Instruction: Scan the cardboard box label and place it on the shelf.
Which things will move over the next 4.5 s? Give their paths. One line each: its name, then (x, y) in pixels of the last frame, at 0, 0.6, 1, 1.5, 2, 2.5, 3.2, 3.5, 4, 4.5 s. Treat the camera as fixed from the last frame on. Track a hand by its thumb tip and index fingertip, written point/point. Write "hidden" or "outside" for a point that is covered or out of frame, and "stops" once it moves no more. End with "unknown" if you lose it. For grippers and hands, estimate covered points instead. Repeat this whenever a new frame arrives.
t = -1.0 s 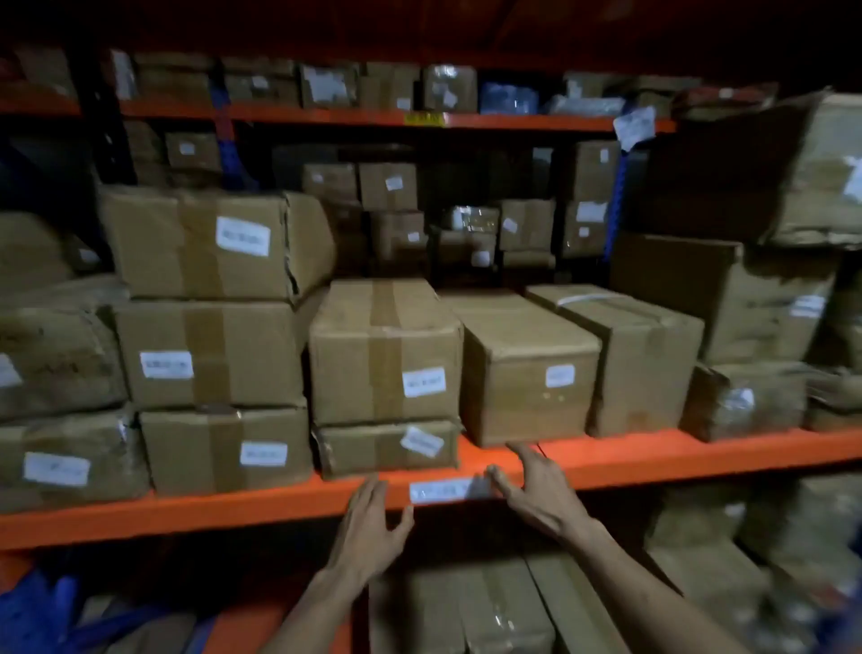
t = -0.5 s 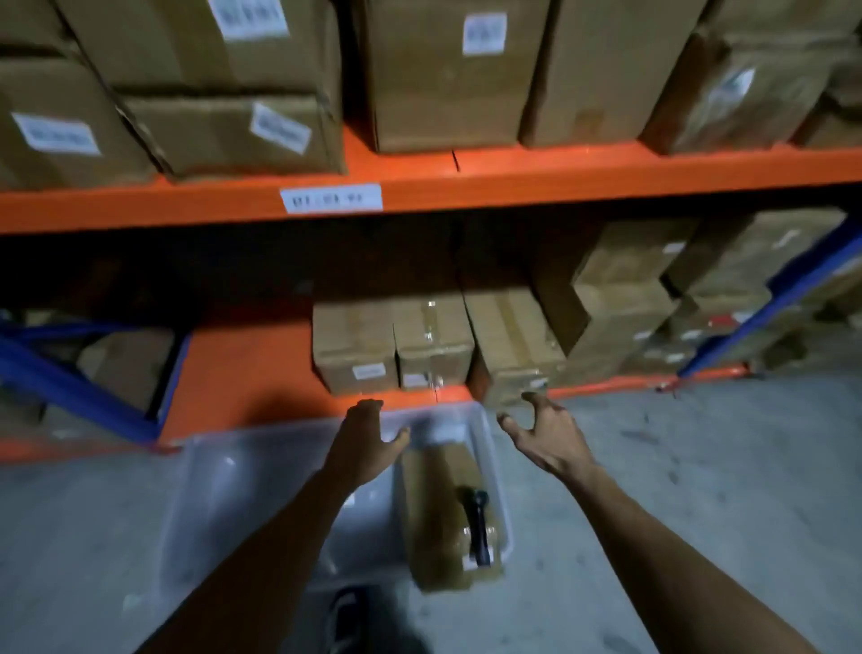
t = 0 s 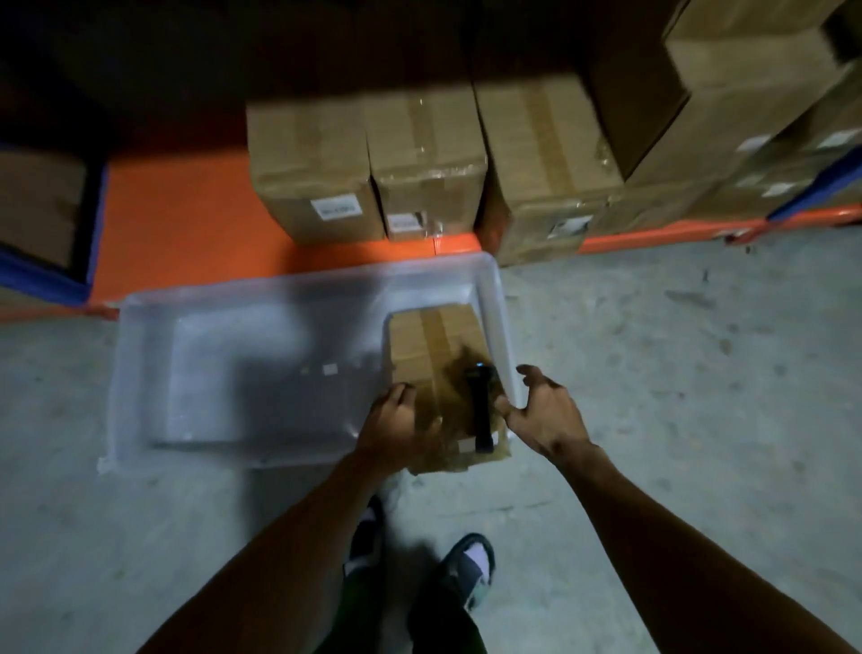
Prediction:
taped cardboard box with white label: (442, 384) (437, 384) (436, 353) (431, 342) (428, 349) (425, 322) (416, 329) (424, 323) (424, 322) (421, 330)
black handheld barcode scanner: (481, 402) (484, 397) (488, 372) (457, 360) (455, 372) (464, 373) (439, 404) (432, 397) stops
left hand: (439, 413)/(420, 388) (431, 435)/(434, 400) (410, 342)/(423, 319) (431, 371)/(421, 311) (432, 372)/(421, 315) (435, 360)/(430, 322) (406, 333)/(417, 308) (415, 327)/(440, 315) (413, 330)/(435, 315) (411, 337)/(432, 324)
right hand: (493, 396)/(520, 368) (471, 389)/(497, 361) (485, 377)/(502, 342) (447, 350)/(472, 329) (443, 363)/(471, 340) (453, 361)/(478, 339) (441, 372)/(468, 364) (428, 368)/(452, 360) (431, 375)/(453, 366) (466, 343)/(487, 332)

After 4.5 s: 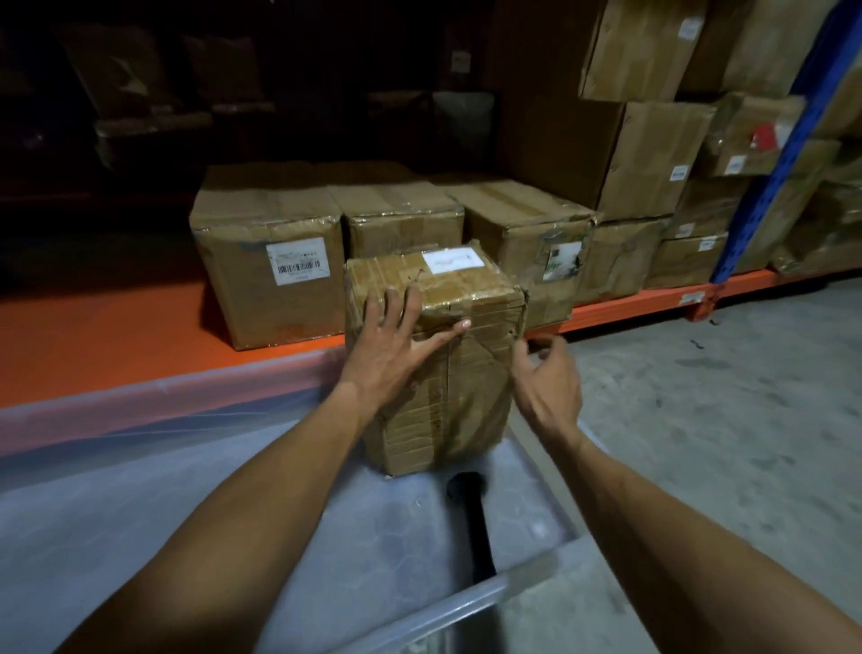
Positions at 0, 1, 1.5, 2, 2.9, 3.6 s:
taped cardboard box with white label: (435, 364) (467, 361) (484, 412) (515, 300) hidden hidden
left hand: (422, 376)/(460, 309) (434, 301)/(397, 272) (408, 348)/(379, 352) (441, 282)/(424, 249) unknown
right hand: (515, 337)/(532, 341) (493, 251)/(511, 265) (502, 317)/(510, 330) (593, 278)/(591, 274) unknown

